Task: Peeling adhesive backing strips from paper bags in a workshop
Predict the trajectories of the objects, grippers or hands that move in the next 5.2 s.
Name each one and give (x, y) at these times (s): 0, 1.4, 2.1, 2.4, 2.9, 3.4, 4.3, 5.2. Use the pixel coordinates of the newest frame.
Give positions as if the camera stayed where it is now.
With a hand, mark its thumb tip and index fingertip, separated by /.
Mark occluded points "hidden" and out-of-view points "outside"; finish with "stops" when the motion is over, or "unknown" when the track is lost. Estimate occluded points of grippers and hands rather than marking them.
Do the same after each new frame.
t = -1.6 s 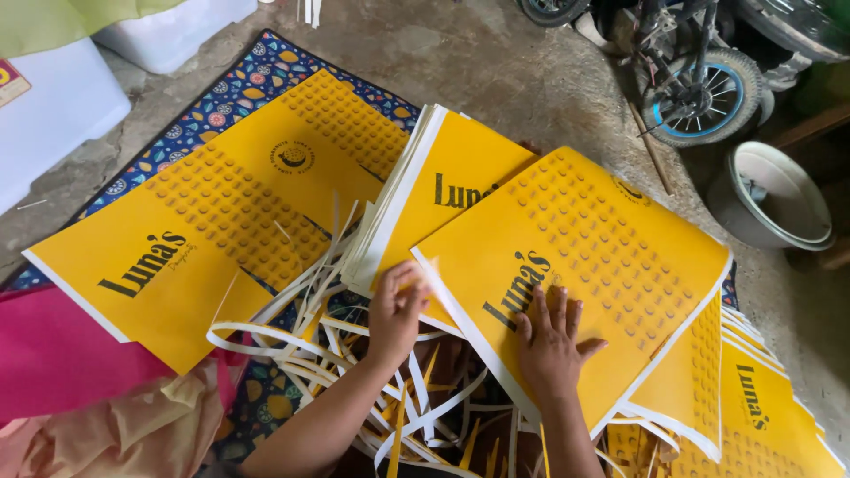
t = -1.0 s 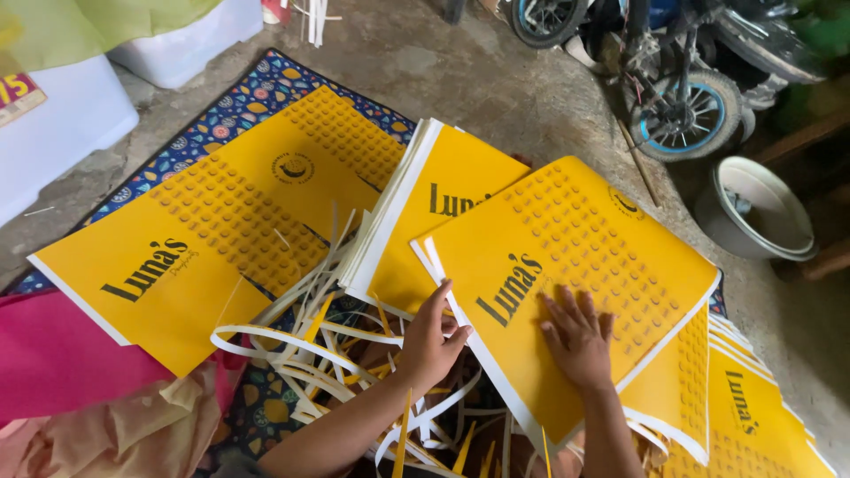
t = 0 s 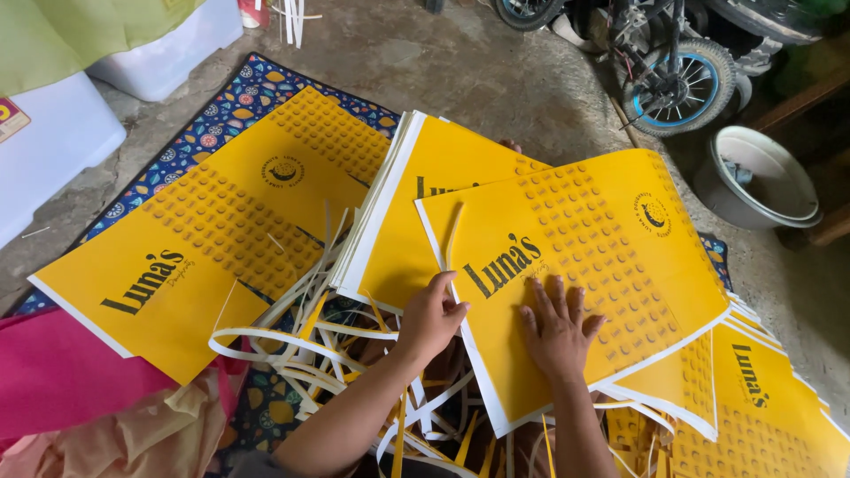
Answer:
yellow Luna's printed sheet: (579, 270) (590, 278) (594, 276) (595, 278) (598, 295) (605, 295) (613, 302) (615, 314)
long white paper edge strip: (465, 332) (464, 334) (464, 341) (469, 344) (435, 321) (438, 325) (518, 382) (557, 406)
left hand: (465, 308)/(456, 277) (466, 357)/(466, 321) (480, 382)/(474, 327) (476, 383)/(481, 334) (440, 334)/(440, 310) (443, 345)/(450, 338) (528, 297)/(536, 255) (536, 312)/(535, 273)
right hand: (522, 305)/(535, 281) (524, 293)/(542, 269) (523, 293)/(542, 270) (524, 293)/(542, 271) (515, 328)/(526, 299) (519, 322)/(523, 295) (504, 378)/(479, 378) (597, 419)/(581, 424)

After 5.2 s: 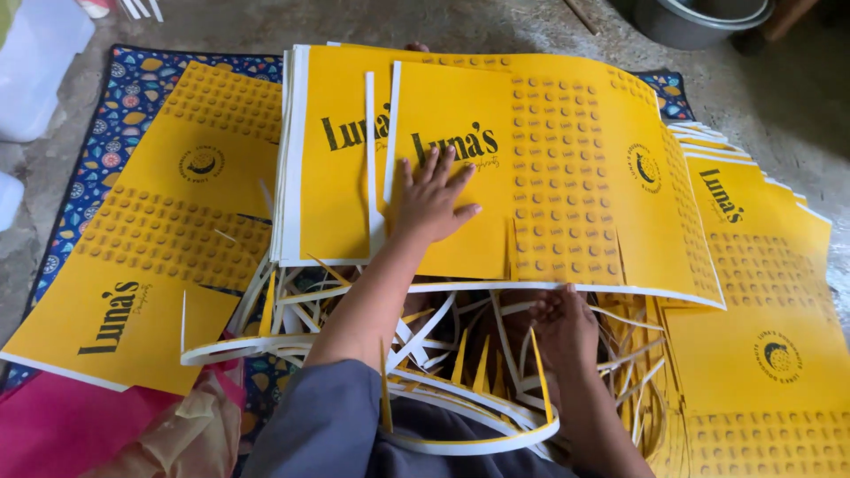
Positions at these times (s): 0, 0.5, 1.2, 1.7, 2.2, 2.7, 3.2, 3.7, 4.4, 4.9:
yellow Luna's printed sheet: (558, 179) (560, 185) (561, 195) (564, 208) (557, 208) (554, 205) (552, 207) (553, 209) (520, 196) (516, 193)
long white paper edge strip: (531, 285) (523, 300) (527, 302) (517, 317) (490, 308) (493, 307) (492, 317) (494, 317) (468, 305) (468, 314)
left hand: (479, 206)/(470, 167) (479, 205)/(472, 167) (479, 208)/(473, 169) (476, 214)/(476, 175) (587, 240)/(581, 192) (578, 235)/(574, 187) (581, 235)/(575, 187) (577, 234)/(572, 186) (572, 236)/(568, 184) (572, 231)/(563, 180)
right hand: (570, 283)/(557, 293) (556, 290)/(548, 303) (595, 301)/(584, 309) (585, 320)/(573, 327) (522, 314)/(506, 327) (536, 313)/(516, 323) (585, 326)/(556, 334) (632, 349)/(612, 355) (538, 331)/(530, 334) (541, 337)/(521, 351)

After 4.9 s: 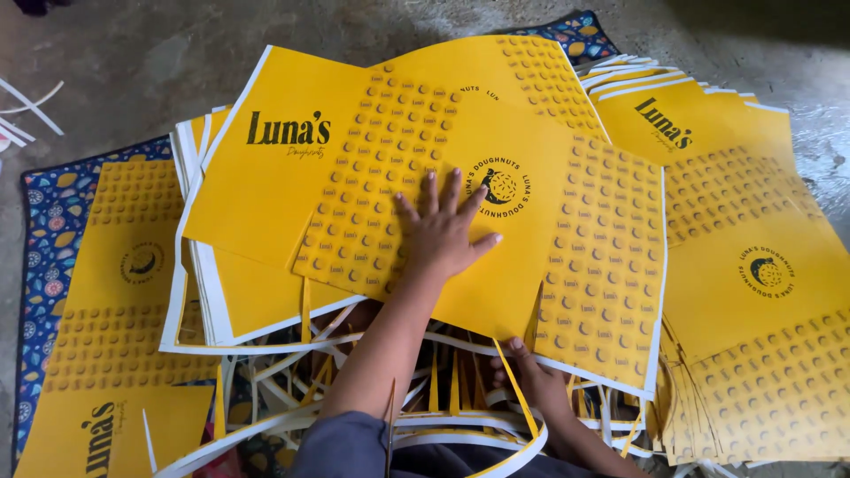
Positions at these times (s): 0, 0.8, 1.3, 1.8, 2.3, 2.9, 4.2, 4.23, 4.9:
yellow Luna's printed sheet: (441, 206) (444, 203) (442, 205) (441, 207) (439, 211) (434, 205) (378, 160) (379, 160) (383, 165)
long white paper edge strip: (438, 339) (440, 345) (440, 346) (436, 344) (433, 358) (436, 403) (437, 347) stops
left hand: (500, 233)/(479, 181) (501, 229)/(479, 178) (500, 229)/(479, 178) (501, 231)/(479, 180) (501, 232)/(479, 181) (495, 233)/(476, 183) (448, 206)/(431, 164) (447, 206)/(430, 164) (447, 213)/(435, 170)
right hand: (515, 341)/(502, 358) (566, 339)/(551, 339) (593, 344)/(584, 344) (594, 350)/(578, 355) (556, 367)/(532, 362) (569, 384)/(544, 382) (489, 350)/(498, 379) (492, 349)/(500, 378) (517, 324)/(510, 341)

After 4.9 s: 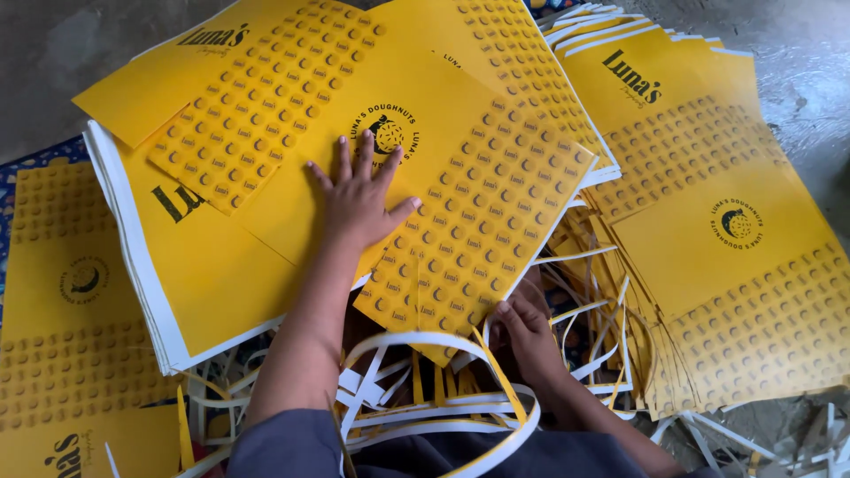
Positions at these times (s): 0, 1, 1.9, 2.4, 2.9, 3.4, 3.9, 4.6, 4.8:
yellow Luna's printed sheet: (339, 146) (348, 147) (354, 147) (354, 147) (356, 146) (359, 149) (370, 159) stops
long white paper edge strip: (418, 337) (421, 402) (421, 402) (421, 402) (421, 402) (421, 402) hidden hidden hidden
short white paper edge strip: (538, 255) (548, 253) (548, 257) (550, 256) (548, 262) (556, 259) (556, 276) (565, 284) (585, 264)
left hand: (416, 193)/(397, 146) (418, 202)/(402, 149) (418, 203)/(403, 155) (418, 204)/(403, 155) (416, 204)/(403, 155) (417, 208)/(406, 158) (417, 218)/(415, 167) stops
right hand: (500, 301)/(493, 319) (512, 299)/(499, 308) (528, 285)/(516, 297) (538, 276)/(530, 284) (549, 268)/(532, 273) (549, 268)/(544, 280) (547, 271)/(543, 290) (564, 273)/(546, 282) (577, 263)/(563, 273)

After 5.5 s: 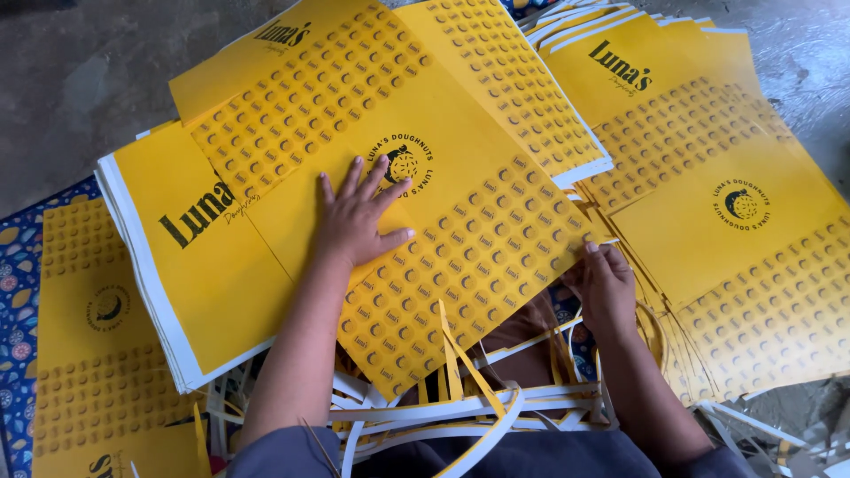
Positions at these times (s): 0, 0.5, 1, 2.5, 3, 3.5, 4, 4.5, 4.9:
yellow Luna's printed sheet: (365, 170) (359, 166) (307, 169) outside (771, 200) (420, 349) stops
short white paper edge strip: (600, 244) (588, 274) hidden hidden hidden hidden hidden hidden hidden
left hand: (411, 227)/(411, 178) (411, 219)/(406, 173) (401, 193)/(377, 158) (469, 223)/(455, 176) (451, 234)/(438, 192) (359, 290)/(329, 256) (302, 340)/(261, 316) (301, 345)/(269, 318) (296, 347)/(284, 331)
right hand: (592, 245)/(586, 258) (583, 276)/(575, 287) (471, 356)/(473, 342) (776, 301)/(767, 311) (732, 329)/(741, 343) (789, 330)/outside (422, 275)/(405, 243) (410, 280)/(384, 256) (402, 288)/(384, 264)

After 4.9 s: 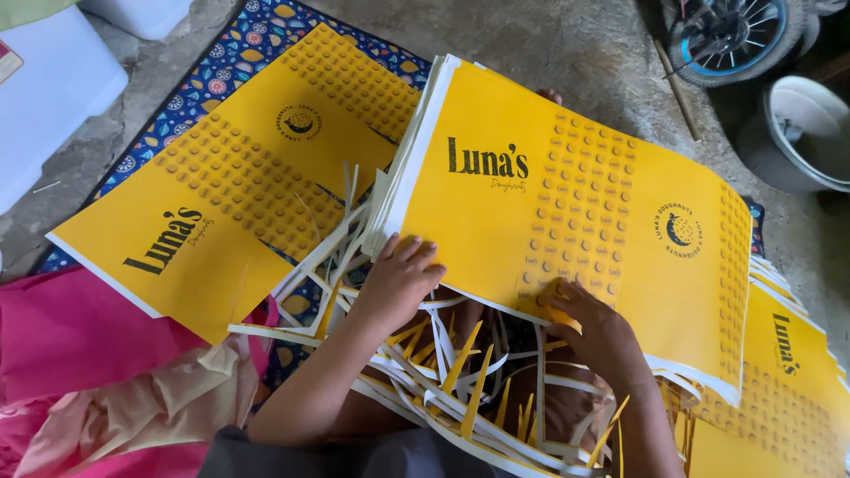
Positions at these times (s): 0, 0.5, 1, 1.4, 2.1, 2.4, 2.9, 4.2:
yellow Luna's printed sheet: (582, 219) (582, 219) (582, 219) (582, 219) (582, 219) (582, 219) (593, 223) (584, 269)
bunch of white and yellow paper scraps: (458, 378) (466, 400) (442, 376) (455, 373) (450, 366) stops
left hand: (436, 286)/(443, 269) (467, 390)/(487, 381) (377, 338)/(376, 303) (452, 385)/(459, 310) (431, 324)/(439, 306) (445, 327)/(452, 306) (388, 262)/(394, 243) (320, 236)/(368, 204)
right hand: (549, 327)/(549, 298) outside/(590, 401) (588, 424)/(583, 388) (573, 449)/(575, 396) (533, 320)/(536, 290) (556, 292)/(549, 280) (558, 316)/(560, 313) (587, 408)/(589, 401)

